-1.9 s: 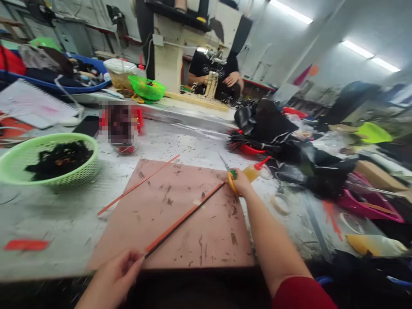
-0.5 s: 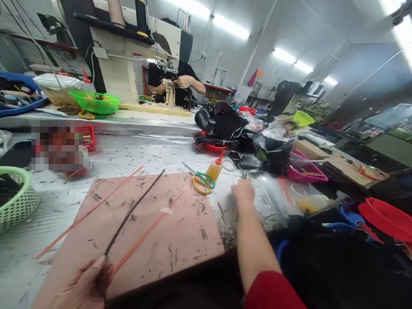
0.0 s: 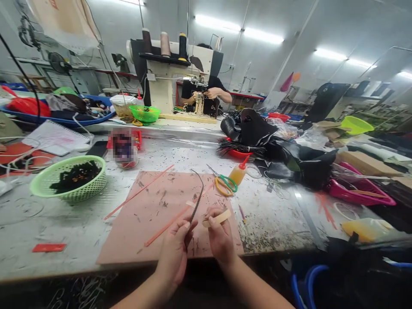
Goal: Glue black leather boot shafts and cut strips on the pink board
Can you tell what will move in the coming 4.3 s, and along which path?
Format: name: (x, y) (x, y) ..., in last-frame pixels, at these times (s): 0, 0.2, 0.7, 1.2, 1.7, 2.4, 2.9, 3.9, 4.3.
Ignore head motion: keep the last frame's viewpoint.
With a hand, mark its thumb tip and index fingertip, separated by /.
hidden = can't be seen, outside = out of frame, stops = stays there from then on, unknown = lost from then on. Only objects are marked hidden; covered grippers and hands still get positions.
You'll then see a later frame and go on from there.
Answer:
roll of masking tape: (220, 217) (213, 224) (217, 238) (223, 238) (214, 240) (217, 240) (216, 241) (217, 239) (214, 242)
thin black leather strip: (200, 194) (202, 198) (201, 200) (195, 203) (196, 202) (201, 204) (217, 209) (217, 202) (212, 214)
left hand: (192, 222)/(189, 223) (196, 230)/(192, 235) (194, 237)/(190, 241) (188, 234)/(183, 237) (187, 235)/(185, 239) (190, 235)/(187, 244) (193, 238)/(193, 242) (192, 242)/(189, 251) (189, 242)/(185, 258)
right hand: (211, 217)/(208, 219) (202, 223)/(199, 227) (197, 234)/(195, 238) (196, 233)/(200, 234) (190, 235)/(197, 236) (191, 237)/(191, 239) (190, 240)/(187, 235) (192, 242)/(194, 243) (188, 246)/(189, 240)

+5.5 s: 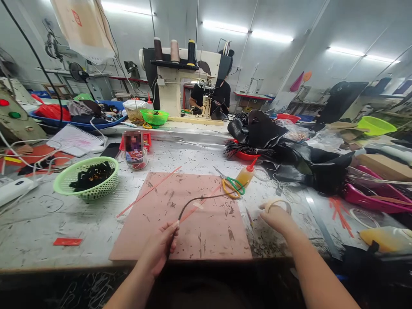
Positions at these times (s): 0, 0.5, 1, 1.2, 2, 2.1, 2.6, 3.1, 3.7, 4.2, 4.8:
scissors with yellow and green handles: (229, 184) (223, 182) (183, 230) (165, 238) (145, 237) (148, 234) (209, 174) (220, 172) stops
roll of masking tape: (278, 209) (277, 219) stops
thin black leather strip: (203, 198) (189, 190) (177, 193) (179, 195) (163, 200) (162, 199) (164, 193) stops
thin black leather strip: hidden hidden hidden hidden hidden hidden hidden (182, 219) (192, 214) (192, 214) (195, 218)
left hand: (182, 221)/(177, 229) (162, 218)/(159, 221) (144, 218)/(144, 223) (143, 219)/(142, 224) (120, 226)/(120, 232) (120, 227)/(120, 233) (144, 226)/(145, 225) (182, 219)/(179, 221) (163, 235)/(164, 239) (163, 241)/(161, 247) (156, 253)/(158, 256)
right hand: (263, 211)/(259, 211) (229, 189)/(229, 180) (191, 234)/(187, 223) (172, 250)/(171, 241) (144, 250)/(149, 251) (146, 247)/(151, 251) (211, 175)/(214, 170) (188, 216)/(186, 218) (222, 182)/(223, 182) (223, 183)/(225, 182) (229, 188)/(229, 191)

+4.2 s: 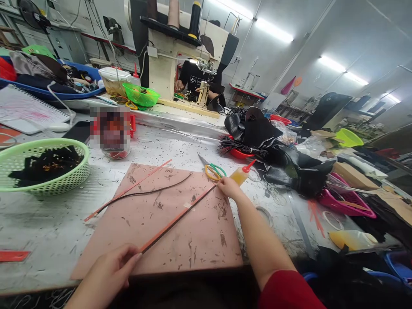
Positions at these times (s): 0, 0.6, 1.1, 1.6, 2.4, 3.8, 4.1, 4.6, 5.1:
roll of masking tape: (265, 216) (265, 216) (265, 216) (257, 221) (238, 235) (239, 258) stops
thin black leather strip: (180, 218) (183, 222) (181, 222) (180, 208) (215, 215) (220, 221) (209, 215) (224, 228) (229, 229)
left hand: (143, 257)/(141, 262) (134, 273)/(136, 276) (134, 271)/(134, 277) (150, 247)/(145, 246) (216, 251)/(211, 258) (212, 260)/(207, 264) (208, 257)/(205, 266) (215, 264)/(203, 266) (208, 258)/(202, 258)
right hand: (215, 183)/(216, 182) (220, 189)/(220, 192) (218, 187)/(220, 190) (251, 206)/(249, 206) (226, 238)/(229, 236) (211, 257)/(216, 255) (209, 255)/(211, 252) (213, 262)/(209, 259) (211, 255)/(202, 245)

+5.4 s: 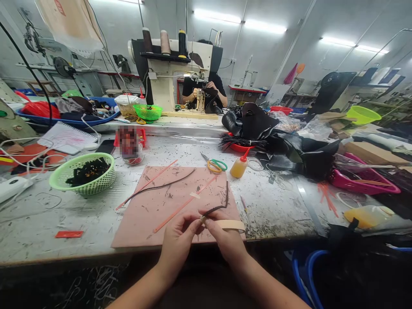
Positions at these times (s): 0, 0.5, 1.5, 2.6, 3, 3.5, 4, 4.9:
scissors with yellow and green handles: (213, 164) (213, 164) (213, 164) (213, 164) (213, 164) (213, 164) (209, 163) (163, 236)
roll of masking tape: (230, 225) (232, 223) (236, 227) (233, 226) (231, 227) (275, 198) (272, 204) (272, 204)
thin black leather strip: (224, 206) (222, 204) (228, 216) (238, 213) (219, 195) (210, 192) (198, 188) (177, 191)
left hand: (203, 219)/(202, 222) (204, 225)/(199, 224) (209, 226)/(203, 231) (209, 229)/(207, 239) (206, 229)/(203, 240) (198, 217)/(196, 226) (176, 208)/(175, 213) (144, 214)/(145, 218)
right hand: (205, 219)/(200, 213) (205, 221)/(207, 225) (208, 224)/(210, 226) (205, 228)/(207, 229) (207, 231)/(205, 231) (258, 199)/(256, 201) (215, 166)/(217, 164) (165, 246)/(165, 238)

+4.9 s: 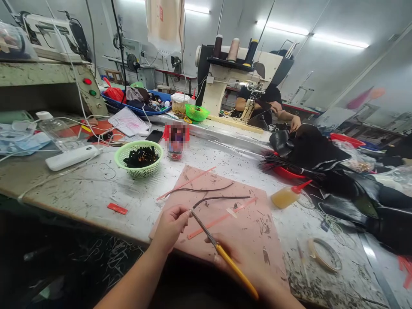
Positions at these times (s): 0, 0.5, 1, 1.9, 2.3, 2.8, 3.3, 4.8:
scissors with yellow and green handles: (220, 250) (196, 233) (199, 213) (251, 174) stops
roll of masking tape: (324, 254) (324, 254) (324, 254) (324, 254) (324, 254) (324, 254) hidden (315, 270)
thin black leather strip: (220, 197) (203, 193) stops
thin black leather strip: hidden hidden hidden (208, 213) (226, 212) (223, 215) (226, 212) (273, 217)
left hand: (192, 212)/(190, 217) (170, 203)/(170, 207) (161, 203)/(161, 208) (211, 218)/(205, 216) (198, 233)/(196, 232) (199, 233)/(194, 236) (201, 235)/(196, 234) (276, 247)/(269, 256)
right hand: (212, 258)/(205, 245) (188, 240)/(185, 232) (191, 214)/(190, 211) (213, 211)/(213, 211) (258, 191)/(256, 196) (258, 191)/(259, 191) (302, 213)/(296, 211) (287, 251)/(287, 255)

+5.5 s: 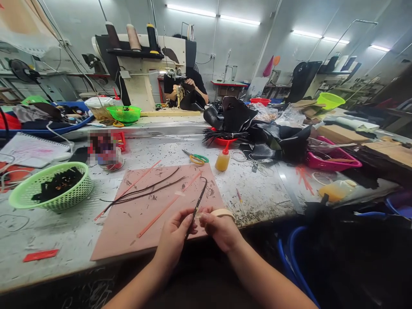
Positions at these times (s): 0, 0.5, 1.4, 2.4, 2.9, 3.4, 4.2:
scissors with yellow and green handles: (196, 158) (196, 158) (196, 158) (196, 158) (196, 158) (196, 158) (204, 196)
roll of masking tape: (222, 215) (221, 216) (224, 222) (226, 223) (231, 230) (233, 204) (235, 176)
thin black leather strip: (201, 196) (199, 195) (224, 217) (217, 187) (181, 215) (183, 194) (171, 194)
left hand: (196, 215)/(196, 212) (198, 217)/(197, 216) (201, 220)/(197, 224) (203, 222)/(198, 229) (204, 241)/(201, 244) (192, 223)/(188, 228) (166, 219)/(163, 222)
right hand: (202, 216)/(206, 218) (200, 215)/(204, 217) (198, 220)/(204, 223) (200, 220)/(206, 225) (211, 230)/(207, 235) (252, 189)/(255, 193) (196, 200)/(193, 187)

